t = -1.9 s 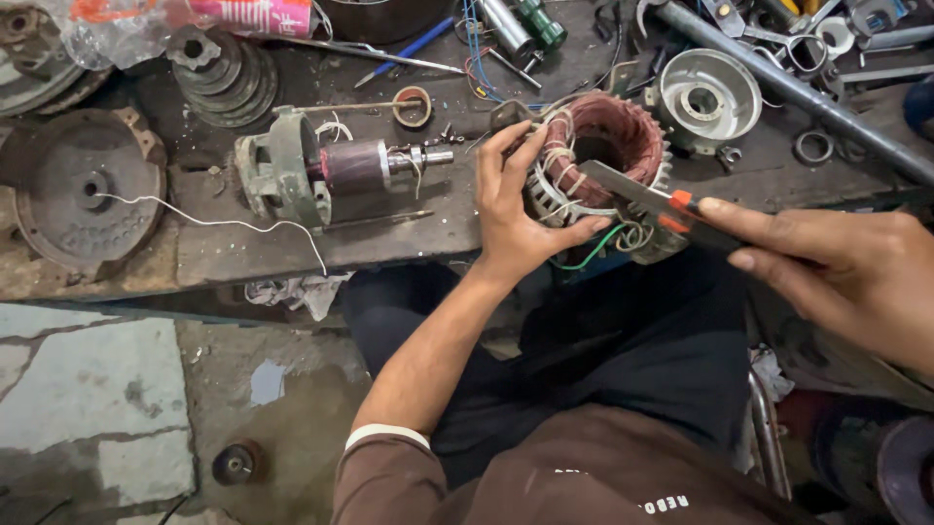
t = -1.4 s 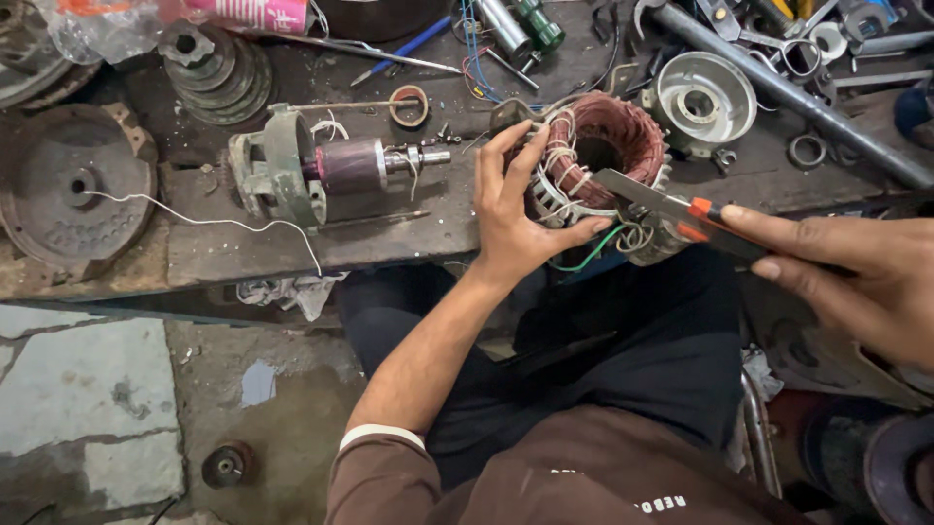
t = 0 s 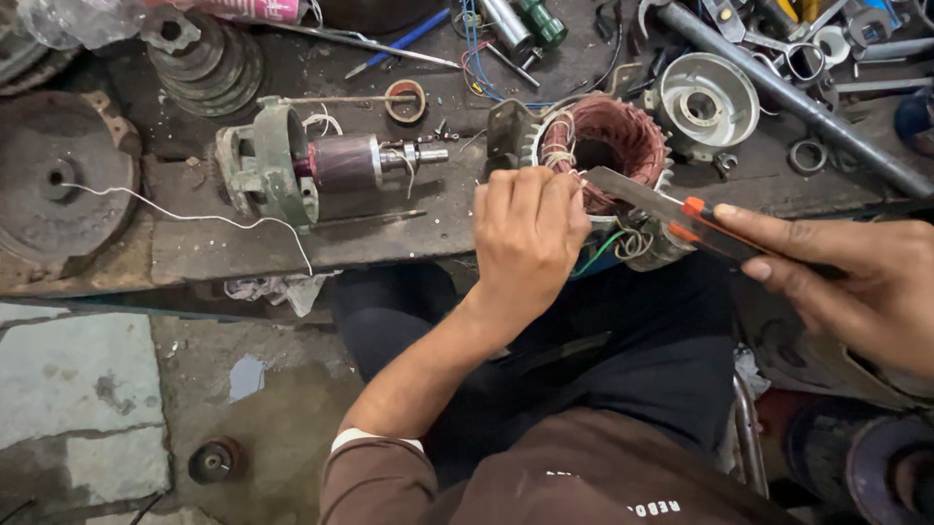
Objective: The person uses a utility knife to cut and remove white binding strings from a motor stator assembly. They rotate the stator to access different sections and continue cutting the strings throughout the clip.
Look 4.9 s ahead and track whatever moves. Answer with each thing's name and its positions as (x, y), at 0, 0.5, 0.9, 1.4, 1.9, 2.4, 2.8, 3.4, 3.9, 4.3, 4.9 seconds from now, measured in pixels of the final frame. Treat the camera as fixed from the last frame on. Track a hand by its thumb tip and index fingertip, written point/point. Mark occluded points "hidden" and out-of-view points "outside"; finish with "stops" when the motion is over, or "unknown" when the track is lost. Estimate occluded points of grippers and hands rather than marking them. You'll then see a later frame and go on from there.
orange and black utility knife: (709, 227) (707, 230) (704, 231) (705, 232) (698, 224) (707, 225) (711, 234) (776, 160) (703, 190) (745, 176) outside
left hand: (578, 192)/(570, 179) (572, 190)/(568, 179) (571, 191)/(566, 179) (574, 192)/(566, 183) (572, 193)/(564, 183) (569, 195)/(561, 189) (571, 193)/(560, 190) (586, 190)/(540, 164) (589, 193)/(558, 173) (589, 194)/(569, 185) (588, 195)/(571, 189)
right hand: (746, 275)/(726, 211) (744, 276)/(723, 213) (736, 277)/(712, 210) (739, 278)/(715, 213) (736, 265)/(706, 206) (743, 265)/(722, 207) (750, 279)/(733, 216) (810, 239)/(824, 165) (739, 243)/(752, 176) (760, 223)/(788, 157) outside

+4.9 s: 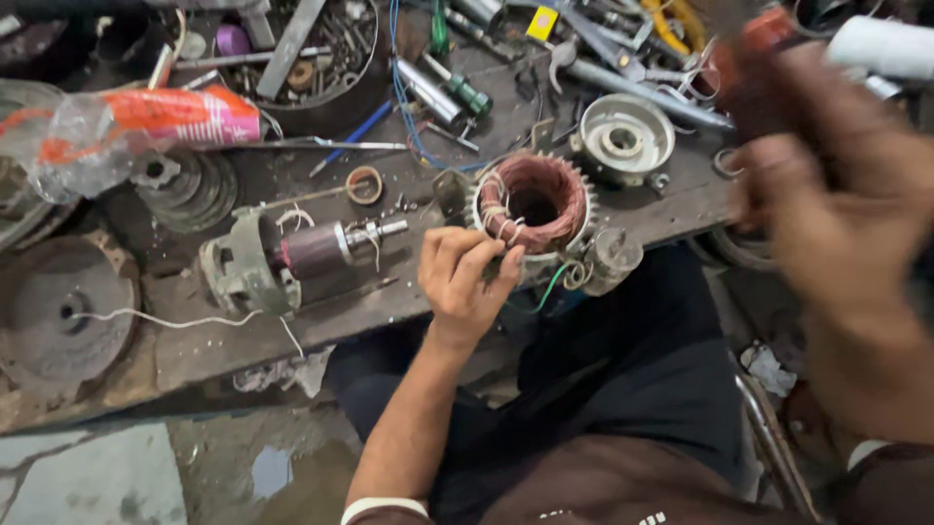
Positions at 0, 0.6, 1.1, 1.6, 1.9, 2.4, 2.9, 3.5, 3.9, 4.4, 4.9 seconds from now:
orange and black utility knife: (759, 80) (753, 224) (682, 204) (658, 144) (641, 156) (659, 132) (625, 261) (601, 255) (607, 259) (605, 251) (604, 245)
long white binding string: hidden hidden (487, 261) (413, 305) (417, 320) stops
left hand: (517, 244)/(497, 244) (530, 239)/(510, 236) (531, 241)/(488, 218) (380, 292)/(212, 294) (479, 244)/(250, 224) (514, 229)/(497, 228) (507, 241)/(497, 238) (502, 244)/(486, 242) (504, 250)/(486, 250) (498, 234)/(464, 164) (506, 236)/(472, 176)
right hand: (762, 152)/(781, 85) (746, 252)/(774, 186) (695, 245)/(712, 183) (668, 169)/(663, 141) (660, 175)/(652, 151) (663, 176)/(672, 124) (663, 297)/(637, 243) (651, 305)/(608, 247) (653, 311)/(605, 247) (643, 297)/(606, 234) (638, 286)/(606, 231)

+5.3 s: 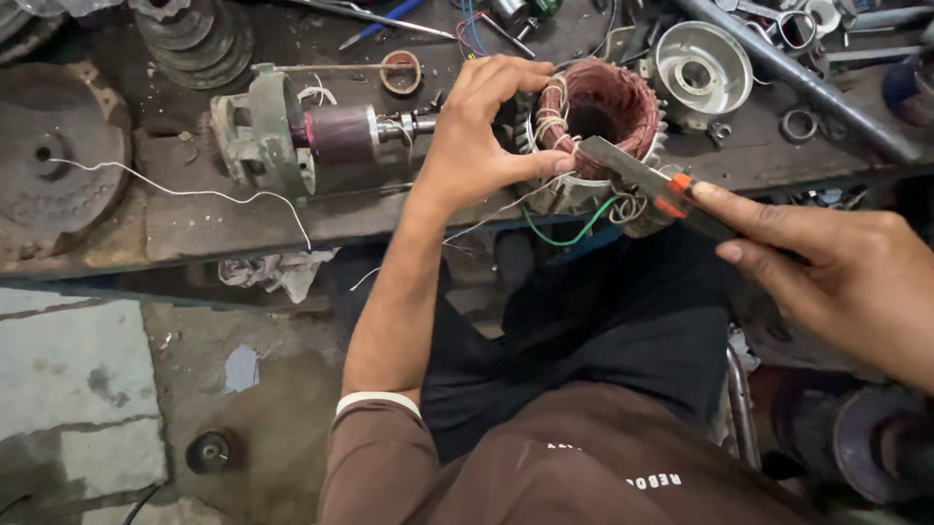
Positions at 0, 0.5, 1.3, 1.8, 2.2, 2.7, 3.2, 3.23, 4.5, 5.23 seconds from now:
orange and black utility knife: (690, 207) (683, 199) (674, 185) (682, 186) (695, 185) (708, 190) (711, 197) (719, 188) (696, 195) (705, 174)
motor stator with copper windings: (595, 130) (592, 128) (601, 120) (597, 123) (593, 124) (591, 125) (587, 125) (589, 123) (604, 110) (604, 110)
left hand: (568, 164)/(545, 88) (567, 163)/(542, 85) (577, 161)/(548, 86) (579, 161)/(544, 86) (583, 158)/(545, 89) (584, 158)/(543, 86) (585, 164)/(545, 81) (584, 162)/(547, 80) (572, 160)/(568, 149) (574, 153)/(563, 145)
right hand: (723, 256)/(705, 189) (714, 244)/(691, 174) (706, 249)/(683, 169) (703, 237)/(688, 169) (720, 229)/(701, 168) (718, 205)/(696, 153) (730, 224)/(725, 157) (746, 221)/(742, 144) (717, 260)/(824, 161) (651, 185)/(684, 131)

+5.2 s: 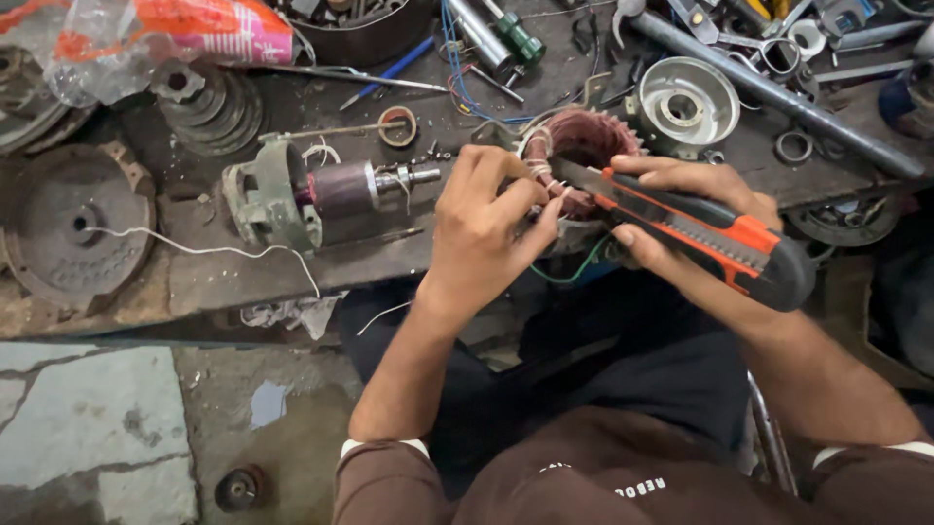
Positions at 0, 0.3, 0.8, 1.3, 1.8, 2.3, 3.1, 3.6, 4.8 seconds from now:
orange and black utility knife: (679, 226) (690, 240) (710, 288) (704, 301) (692, 268) (651, 271) (653, 281) (679, 284) (699, 290)
left hand: (553, 208)/(541, 203) (549, 203)/(536, 195) (555, 209)/(543, 199) (555, 210)/(546, 201) (554, 199)/(548, 190) (551, 204)/(545, 195) (554, 208)/(538, 185) (551, 217)/(510, 115) (556, 216)/(512, 122)
right hand: (629, 237)/(654, 186) (639, 240)/(696, 189) (658, 279)/(716, 238) (653, 294)/(712, 258) (639, 261)/(682, 218) (610, 260)/(632, 221) (613, 266)/(627, 233) (639, 281)/(649, 245) (654, 287)/(662, 244)

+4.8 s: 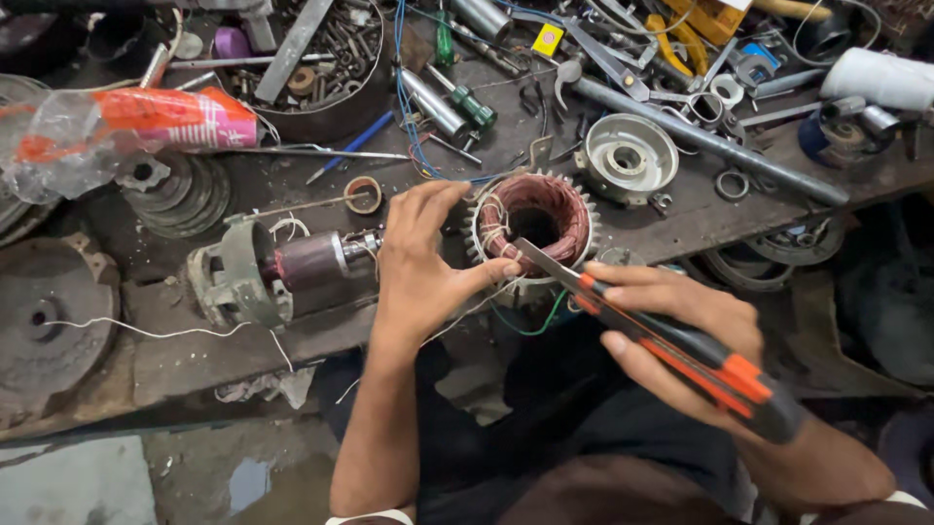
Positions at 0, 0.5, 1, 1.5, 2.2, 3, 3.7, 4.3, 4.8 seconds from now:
orange and black utility knife: (651, 335) (660, 314) (609, 338) (614, 344) (607, 336) (918, 258) (732, 186) (715, 187) (724, 150)
left hand: (516, 270)/(465, 187) (514, 276)/(475, 190) (515, 273)/(473, 192) (523, 270)/(470, 193) (524, 269)/(472, 189) (542, 245)/(540, 233) (532, 254)/(530, 239) (532, 259)/(521, 259) (519, 248)/(514, 238)
right hand: (611, 334)/(611, 295) (611, 317)/(607, 278) (572, 324)/(582, 286) (572, 324)/(596, 290) (567, 313)/(592, 282) (826, 215)/(856, 208) (719, 162)/(723, 159) (702, 162)/(712, 159) (712, 162)/(732, 133)

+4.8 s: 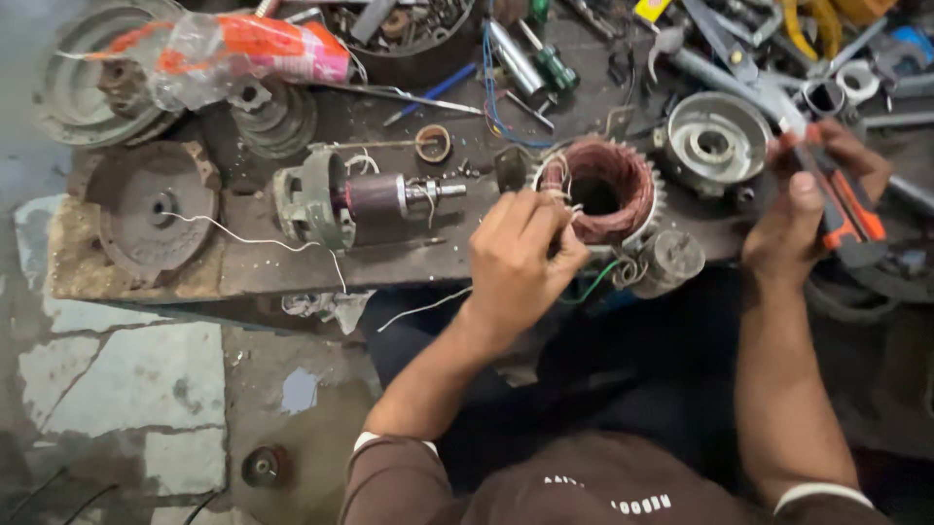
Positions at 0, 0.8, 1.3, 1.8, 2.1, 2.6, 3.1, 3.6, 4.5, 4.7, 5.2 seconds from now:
orange and black utility knife: (820, 172) (613, 337) (635, 299) (713, 275) (725, 276) (669, 278) (640, 335) (632, 325) (612, 311) (610, 315) (727, 268)
motor stator with copper windings: (597, 198) (597, 198) (594, 205) (591, 206) (580, 204) (582, 213) (590, 213) (594, 215) (596, 205) (597, 202) (587, 231)
left hand: (569, 230)/(566, 218) (579, 283)/(583, 277) (596, 218)/(582, 203) (545, 128)/(536, 141) (516, 123)/(506, 169) (507, 134)/(493, 166) (522, 141)/(500, 171) (519, 139)/(497, 169) (520, 152)/(494, 173) (520, 149)/(491, 171) (536, 136)/(515, 163)
right hand: (802, 182)/(836, 156) (615, 362)/(604, 340) (647, 336)/(629, 312) (690, 310)/(698, 289) (652, 295)/(703, 267) (650, 314)/(684, 267) (653, 383)/(657, 314) (647, 377)/(643, 299) (610, 342)/(619, 277) (606, 342)/(614, 278) (705, 310)/(748, 244)

